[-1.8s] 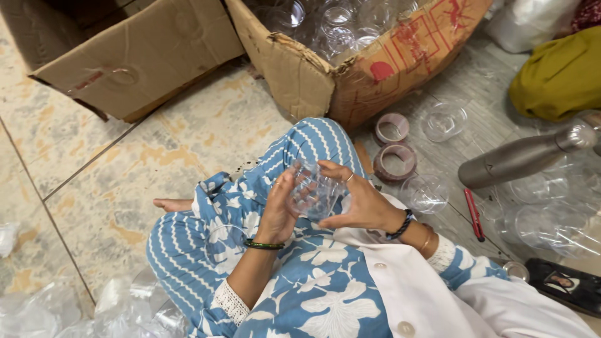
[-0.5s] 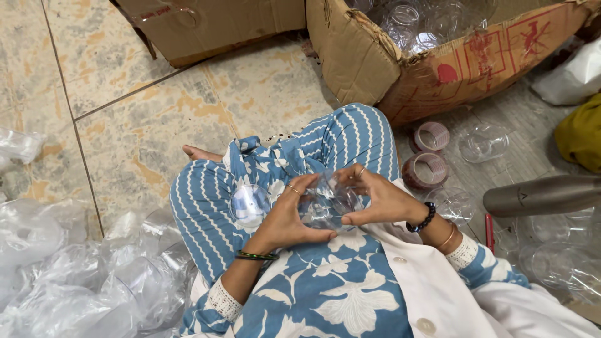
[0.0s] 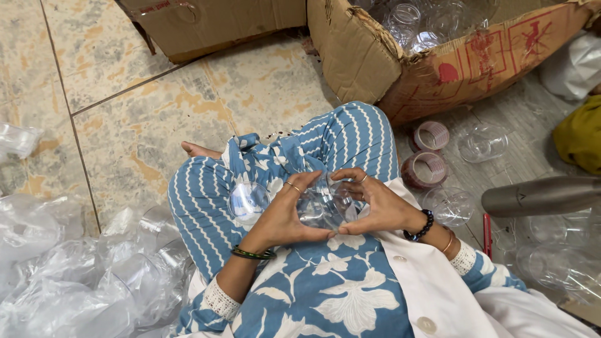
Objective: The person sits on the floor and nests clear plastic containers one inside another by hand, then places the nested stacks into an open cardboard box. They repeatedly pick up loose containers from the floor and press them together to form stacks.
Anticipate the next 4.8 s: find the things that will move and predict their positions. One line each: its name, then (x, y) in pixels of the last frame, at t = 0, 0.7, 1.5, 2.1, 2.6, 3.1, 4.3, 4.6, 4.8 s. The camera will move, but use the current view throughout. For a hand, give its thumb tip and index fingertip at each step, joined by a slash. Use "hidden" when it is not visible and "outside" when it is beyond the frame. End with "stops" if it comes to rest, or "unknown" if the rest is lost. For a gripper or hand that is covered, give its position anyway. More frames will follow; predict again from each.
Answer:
clear plastic container: (326, 204) (331, 211) (442, 131) (512, 126) stops
clear plastic container: hidden hidden hidden hidden hidden hidden (274, 125) (258, 140) (255, 146)
clear round plastic lid: hidden hidden hidden hidden hidden hidden (351, 166) (345, 144) (335, 142)
left hand: (330, 236)/(320, 171) (335, 243)/(323, 179) (346, 177)/(340, 159) (324, 180)/(324, 170) (285, 153)/(282, 143) (254, 145)/(246, 137) (239, 119)/(272, 94) (223, 136)/(259, 115) (220, 143)/(259, 125)
right hand: (344, 231)/(335, 177) (341, 241)/(325, 184) (426, 153)/(456, 126) (432, 176)/(450, 160) outside (552, 225)/(566, 226) (358, 180)/(349, 154) (359, 175)/(353, 159) (357, 177)/(348, 170)

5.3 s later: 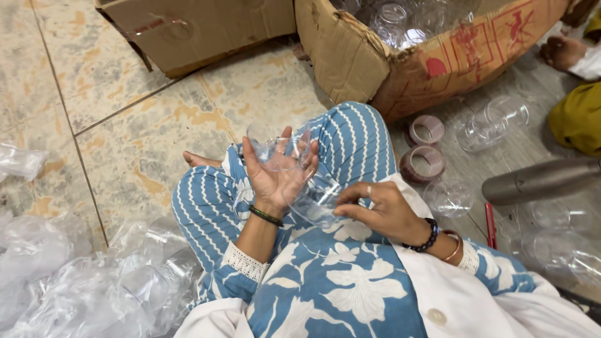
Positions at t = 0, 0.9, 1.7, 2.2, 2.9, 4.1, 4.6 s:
clear plastic container: (279, 153) (315, 174) (502, 223) (479, 220) hidden (490, 211) (490, 211)
clear round plastic lid: (317, 200) (315, 187) (437, 200) (406, 167) (404, 168) (423, 162) (423, 162)
clear plastic container: (448, 198) (448, 198) (448, 198) (448, 198) (453, 188) (386, 179) (364, 181)
clear plastic container: hidden hidden hidden hidden hidden (316, 155) (333, 179)
left hand: (242, 141)/(289, 129) (289, 177)/(303, 145) (440, 207)/(432, 181) (395, 167)/(394, 165) (407, 161)/(385, 149) (279, 145)/(326, 135) (326, 189)/(323, 147)
right hand: (339, 214)/(338, 205) (323, 225)/(326, 205) (489, 240)/(492, 238) (452, 215)/(463, 201) (465, 202)/(483, 173) (387, 196)/(396, 146) (384, 203)/(388, 139)

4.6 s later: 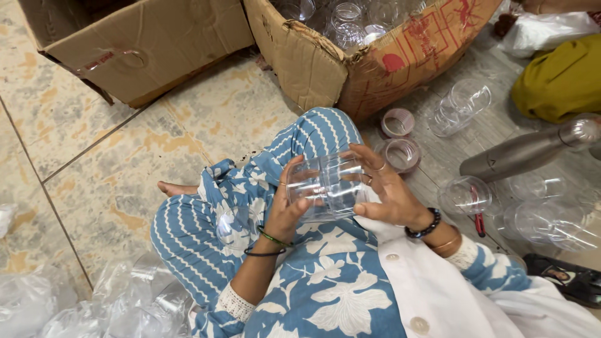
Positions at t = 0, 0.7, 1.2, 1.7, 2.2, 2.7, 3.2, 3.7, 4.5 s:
clear plastic container: (465, 198) (465, 198) (459, 197) (396, 174) (398, 180) (450, 186) (460, 181) stops
clear plastic container: (340, 186) (338, 196) (325, 187) (354, 182) (356, 186) (439, 190) (442, 186) stops
clear plastic container: (308, 190) (315, 202) (307, 189) (323, 186) (327, 190) (432, 193) stops
clear plastic container: (531, 222) (531, 222) (531, 222) (531, 222) (531, 222) (531, 222) (532, 224) (424, 178) (333, 184)
left hand: (303, 201)/(296, 157) (333, 227)/(300, 174) (294, 185)/(304, 168) (318, 191)/(306, 159) (335, 202)/(309, 162) (364, 181)/(357, 165) (330, 178)/(327, 166) (398, 231)/(381, 145) (280, 165)/(335, 163)
right hand: (361, 207)/(356, 142) (338, 215)/(348, 170) (433, 204)/(451, 168) (394, 202)/(401, 143) (390, 207)/(403, 144) (420, 192)/(441, 154) (516, 225)/(565, 193) (426, 181)/(423, 145) (330, 230)/(336, 145)

